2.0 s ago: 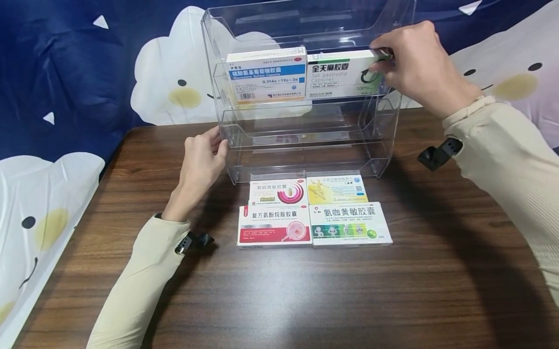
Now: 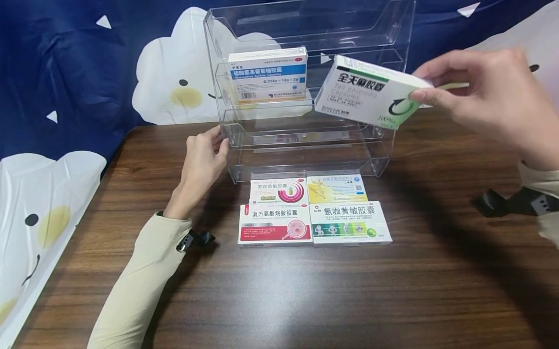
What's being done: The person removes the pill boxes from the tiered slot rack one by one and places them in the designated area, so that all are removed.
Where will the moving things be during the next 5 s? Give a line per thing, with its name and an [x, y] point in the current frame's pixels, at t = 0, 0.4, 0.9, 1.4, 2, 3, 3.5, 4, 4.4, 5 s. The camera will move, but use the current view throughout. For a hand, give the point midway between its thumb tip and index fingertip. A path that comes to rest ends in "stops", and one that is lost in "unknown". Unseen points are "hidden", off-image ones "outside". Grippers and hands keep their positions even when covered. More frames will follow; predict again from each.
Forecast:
white and green pill box with circular arrow: [371, 93] [370, 154] [366, 215] [361, 256] [362, 269] [357, 268] stops
right hand: [421, 92] [415, 151] [407, 207] [397, 240] [391, 248] [359, 283] [356, 281] [377, 142] [346, 92] [319, 70]

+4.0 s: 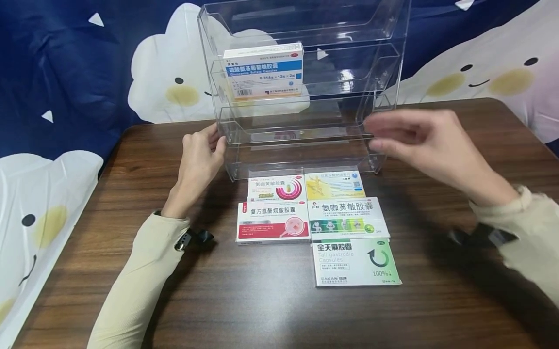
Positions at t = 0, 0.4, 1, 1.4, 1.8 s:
right hand: [374, 139] [343, 88] [315, 66] [307, 65] [306, 65]

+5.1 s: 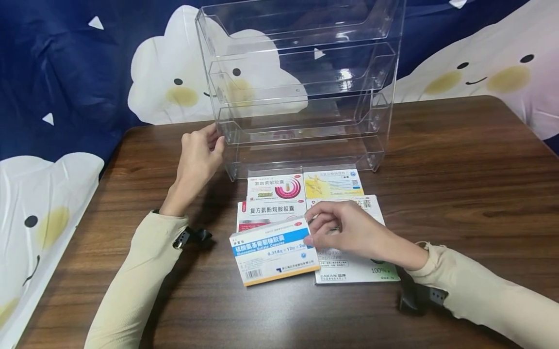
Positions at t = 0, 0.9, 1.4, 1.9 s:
white and blue pill box with orange stripe: [275, 252] [272, 272] stops
right hand: [313, 234] [297, 262] [268, 292] [265, 289]

